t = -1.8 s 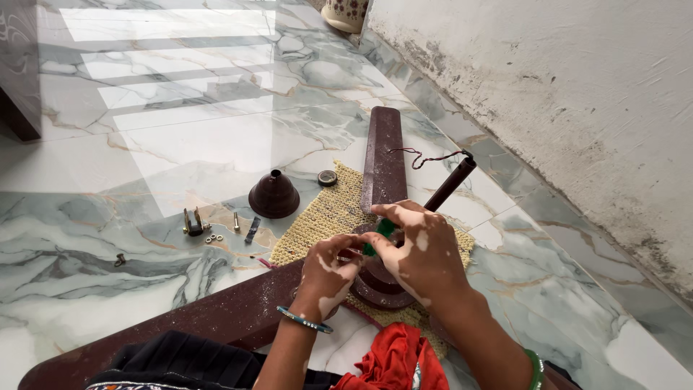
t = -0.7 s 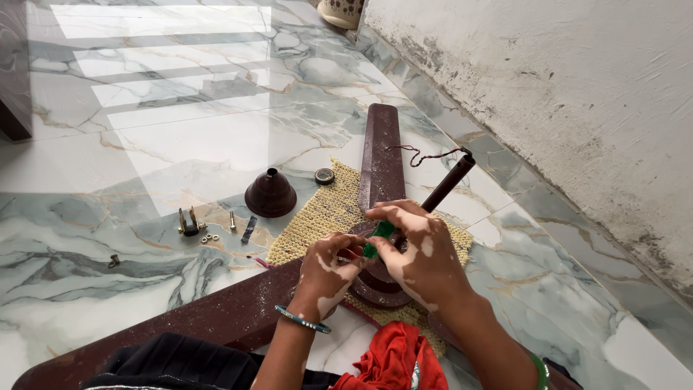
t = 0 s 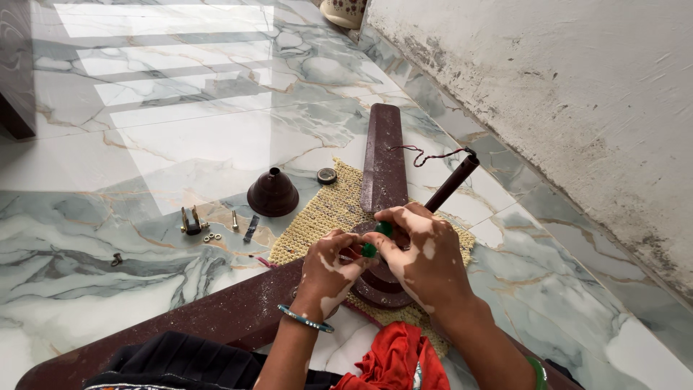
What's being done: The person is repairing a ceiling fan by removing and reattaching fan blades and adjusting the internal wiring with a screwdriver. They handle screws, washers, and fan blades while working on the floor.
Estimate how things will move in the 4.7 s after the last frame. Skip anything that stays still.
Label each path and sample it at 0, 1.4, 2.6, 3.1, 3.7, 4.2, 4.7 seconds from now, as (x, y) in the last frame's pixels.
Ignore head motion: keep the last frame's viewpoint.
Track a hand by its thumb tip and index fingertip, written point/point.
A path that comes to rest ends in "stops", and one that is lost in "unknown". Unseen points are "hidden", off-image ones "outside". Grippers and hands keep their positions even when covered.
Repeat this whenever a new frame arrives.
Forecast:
green-handled screwdriver: (369, 249) (370, 250) (438, 286) (411, 271) (408, 265) (401, 259) (401, 259)
left hand: (374, 263)/(366, 246) (363, 259)/(366, 246) (381, 300)/(376, 293) (371, 313)/(376, 307) (378, 300)/(382, 290) (305, 280)/(314, 272) (286, 264)/(294, 257)
right hand: (372, 236)/(381, 218) (374, 238)/(383, 215) (488, 273)/(486, 265) (440, 243)/(439, 241) (432, 255)/(428, 247) (394, 254)/(387, 248) (357, 267)/(354, 258)

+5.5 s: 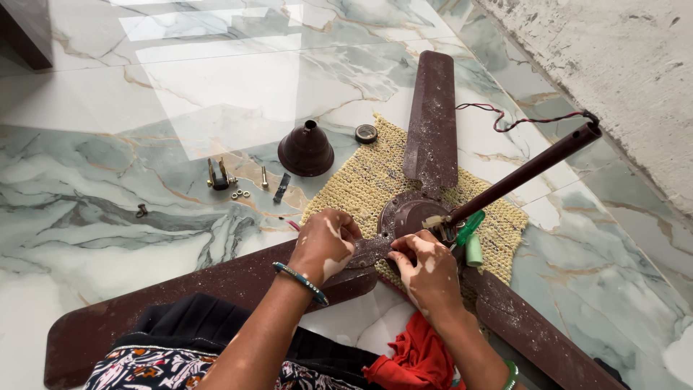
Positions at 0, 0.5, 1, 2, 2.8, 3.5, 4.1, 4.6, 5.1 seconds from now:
small dark screw: (389, 255) (393, 237) (368, 210) (337, 181) (166, 232) (149, 232) (144, 222) stops
left hand: (347, 246)/(357, 241) (370, 240)/(375, 232) (348, 207)/(363, 205) (296, 175)/(302, 165) (116, 229)/(118, 231) (111, 226)/(102, 225) (98, 222)/(99, 213) (170, 180)/(174, 173) (316, 301)/(298, 239)
right hand: (392, 252)/(395, 246) (402, 237)/(398, 230) (376, 214)/(374, 201) (343, 191)/(342, 176) (166, 234)/(168, 229) (148, 233)/(144, 225) (185, 224)/(180, 213) (291, 240)/(284, 228) (376, 290)/(369, 278)

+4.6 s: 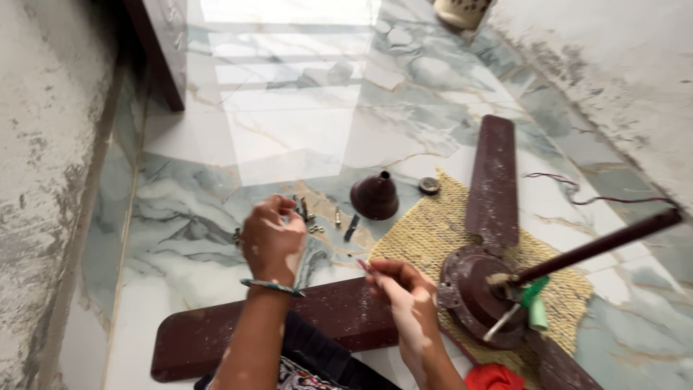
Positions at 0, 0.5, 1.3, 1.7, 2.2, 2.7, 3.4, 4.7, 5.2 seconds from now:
maroon fan blade: (298, 321) (302, 313) (295, 318) (294, 301) (292, 277) (361, 251) (382, 182) (266, 169) (248, 177)
left hand: (290, 214)/(293, 209) (392, 335)/(377, 276) (370, 358)/(378, 298) (362, 343)/(374, 255) (358, 339)/(396, 255) (405, 313)/(459, 245) (369, 261)/(348, 224) (328, 208)/(326, 185) (334, 213)/(333, 193)
right hand: (380, 276)/(374, 265) (446, 335)/(439, 322) (453, 345)/(446, 331) (456, 339)/(449, 327) (474, 316)/(458, 315) (543, 322)/(526, 312) (489, 271)/(473, 272) (335, 256)/(330, 254) (293, 239)/(293, 235)

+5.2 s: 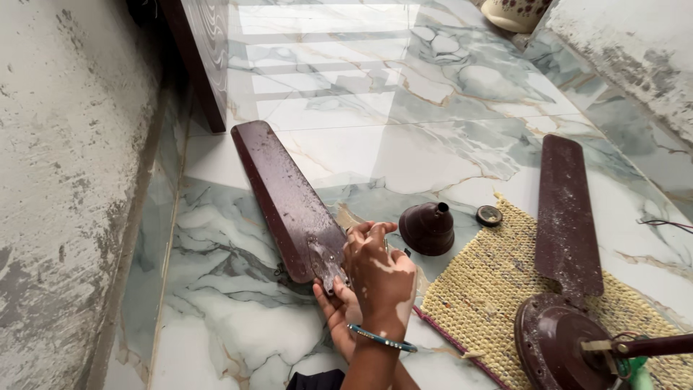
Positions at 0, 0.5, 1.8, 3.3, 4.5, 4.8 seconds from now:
green-handled screwdriver: (628, 369) (628, 369) (628, 369) (644, 374) outside outside
maroon fan blade: (288, 199) (276, 185) stops
left hand: (392, 255)/(392, 231) (394, 257)/(393, 235) (471, 331)/(477, 316) outside outside outside
right hand: (340, 277)/(339, 271) (331, 274)/(342, 261) (558, 375)/(539, 336) outside outside outside

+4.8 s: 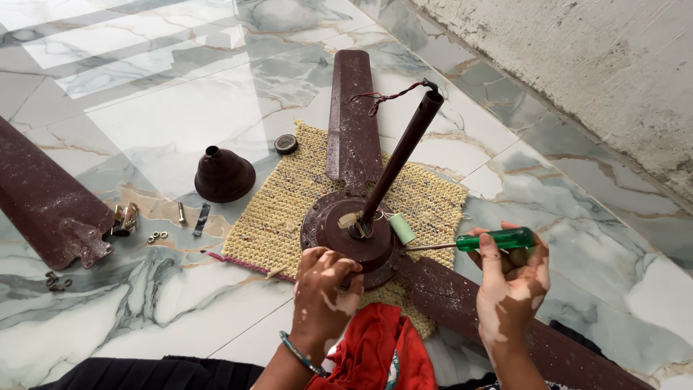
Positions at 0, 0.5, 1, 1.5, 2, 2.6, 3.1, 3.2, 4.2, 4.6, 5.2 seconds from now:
green-handled screwdriver: (461, 244) (448, 250) (436, 249) (429, 242) (435, 238) (433, 242) (432, 243) (430, 243) (430, 245) (432, 246) (423, 242)
left hand: (359, 278)/(357, 272) (351, 291)/(365, 253) (348, 284)/(365, 253) (346, 287)/(364, 251) (348, 286)/(366, 255) (349, 285)/(368, 253) (351, 285)/(368, 253) (351, 284)/(368, 253) (375, 286)/(360, 254) (375, 245)/(333, 212) (379, 249)/(343, 199)
right hand: (485, 238)/(504, 228) (469, 242)/(486, 225) (454, 244)/(470, 223) (435, 238)/(461, 195) (444, 227)/(459, 191) (436, 231)/(461, 190) (436, 233)/(462, 191) (433, 234)/(460, 189) (431, 229)/(455, 189) (432, 226)/(451, 203) (419, 231)/(433, 199)

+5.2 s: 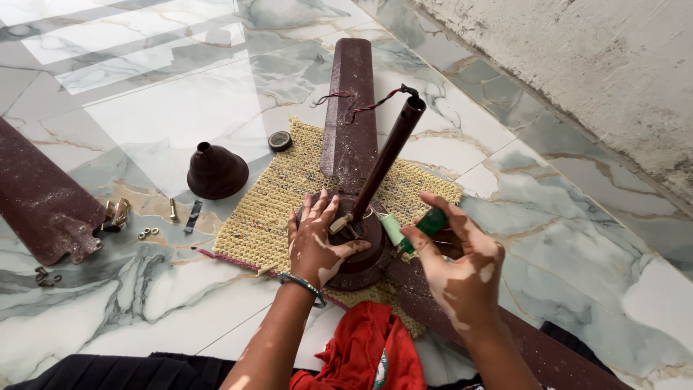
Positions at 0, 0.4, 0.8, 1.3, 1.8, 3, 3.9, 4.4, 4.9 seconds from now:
green-handled screwdriver: (410, 243) (416, 243) (420, 243) (442, 251) (322, 274) (284, 311) stops
maroon ceiling fan with downrod: (346, 238) (347, 240) (347, 240) (347, 240) (347, 240) (351, 246) (356, 242) (357, 245) (357, 248)
left hand: (370, 248)/(335, 198) (370, 250)/(336, 196) (371, 250)/(336, 197) (365, 255)/(325, 200) (241, 247)/(229, 240) (303, 252)/(289, 244) (316, 254)/(301, 248) (316, 252)/(288, 245) (293, 163)/(283, 166)
right hand: (407, 232)/(421, 199) (426, 236)/(437, 188) (425, 234)/(443, 187) (482, 235)/(503, 210) (354, 272)/(369, 268) (381, 313)/(417, 238) (401, 286)/(415, 255) (417, 272)/(415, 234) (423, 262)/(413, 226)

